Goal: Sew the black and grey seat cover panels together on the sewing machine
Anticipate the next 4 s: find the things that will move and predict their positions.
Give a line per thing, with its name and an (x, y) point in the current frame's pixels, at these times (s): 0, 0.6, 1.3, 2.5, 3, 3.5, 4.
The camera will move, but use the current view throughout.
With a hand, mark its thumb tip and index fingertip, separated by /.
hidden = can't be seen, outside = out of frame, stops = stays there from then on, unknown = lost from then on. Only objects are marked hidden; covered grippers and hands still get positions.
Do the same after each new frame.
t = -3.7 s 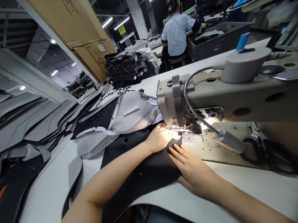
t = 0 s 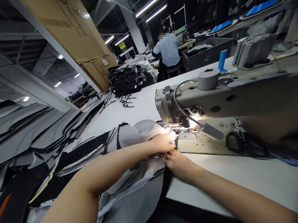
black fabric panel: (167, 183) (171, 179) (173, 178) (175, 184) (171, 195) (172, 190) (167, 198)
grey and black quilted seat cover: (109, 167) (114, 162) (115, 164) (119, 162) (117, 169) (115, 172) (117, 167)
left hand: (177, 148)/(171, 146) (171, 144)/(172, 135) (173, 143)/(178, 140) (183, 153)/(181, 138) (158, 180)/(169, 163) (168, 199)/(168, 159) (161, 176)/(166, 153)
right hand: (166, 166)/(163, 161) (177, 161)/(171, 155) (179, 164)/(171, 154) outside (171, 213)/(163, 209) (134, 210)/(131, 210) (167, 200)/(159, 189)

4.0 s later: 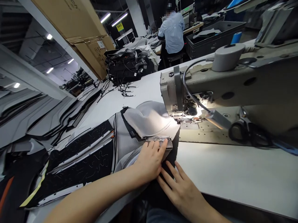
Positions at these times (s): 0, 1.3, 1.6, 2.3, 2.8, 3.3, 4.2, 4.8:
black fabric panel: (165, 183) (158, 187) (162, 186) (169, 171) (171, 170) stops
grey and black quilted seat cover: (115, 155) (118, 153) (120, 153) (125, 145) (125, 147) (124, 148) (123, 147) (125, 142)
left hand: (160, 164)/(166, 142) (166, 157)/(172, 152) (171, 155)/(176, 152) (174, 134)/(178, 133) (175, 134)/(177, 131) (175, 133)/(177, 129) (176, 132)/(178, 130) (170, 129)/(174, 131)
right hand: (165, 184)/(158, 175) (169, 179)/(161, 168) (175, 178)/(166, 166) (179, 151)/(168, 144) (191, 131)/(184, 127) (187, 131)/(181, 127) (191, 133)/(186, 132) (181, 165)/(169, 148)

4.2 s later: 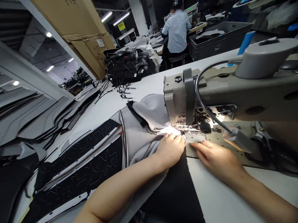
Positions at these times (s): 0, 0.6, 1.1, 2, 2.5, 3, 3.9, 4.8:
black fabric panel: (177, 195) (177, 196) (180, 199) (180, 199) (182, 197) (186, 194) (182, 194) (159, 202)
grey and black quilted seat cover: (119, 161) (120, 157) (120, 157) (120, 153) (120, 149) (121, 148) (118, 148) (121, 146)
left hand: (180, 145)/(182, 142) (174, 142)/(178, 143) (178, 152)/(183, 140) (177, 147)/(181, 142) (175, 157)/(181, 135) (172, 159)/(181, 139) (164, 170)/(179, 147) (177, 155)/(183, 136)
right hand: (199, 148)/(192, 146) (187, 188)/(172, 165) (189, 175)/(178, 162) (186, 170)/(175, 159) (194, 183)/(175, 169) (204, 196)/(174, 179) (196, 198)/(167, 180) (156, 203)/(154, 183)

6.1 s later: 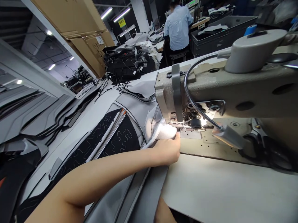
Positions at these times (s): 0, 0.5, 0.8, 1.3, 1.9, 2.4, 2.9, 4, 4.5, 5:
black fabric panel: hidden (169, 181) (170, 189) hidden hidden hidden hidden (167, 149) (171, 135) (172, 135)
grey and black quilted seat cover: (119, 142) (120, 143) (120, 144) (121, 144) (111, 167) (113, 164) (119, 148) (123, 124) (122, 117) (122, 119)
left hand: (175, 154)/(178, 132) (173, 158)/(177, 136) (174, 167)/(176, 140) (183, 152)/(179, 134) (149, 218)/(162, 195) (155, 208)/(172, 186) (154, 176)/(170, 162) (169, 141)/(175, 142) (171, 129)/(175, 130) (169, 132)/(175, 133)

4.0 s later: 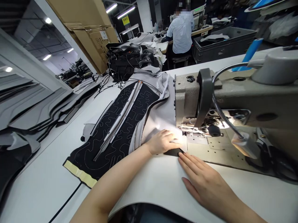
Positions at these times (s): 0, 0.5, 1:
black fabric panel: (173, 152) (177, 138) (177, 139)
grey and black quilted seat cover: (128, 124) (126, 117) (125, 119)
left hand: (176, 144)/(181, 146) (177, 132)/(180, 134) (175, 135)/(181, 136)

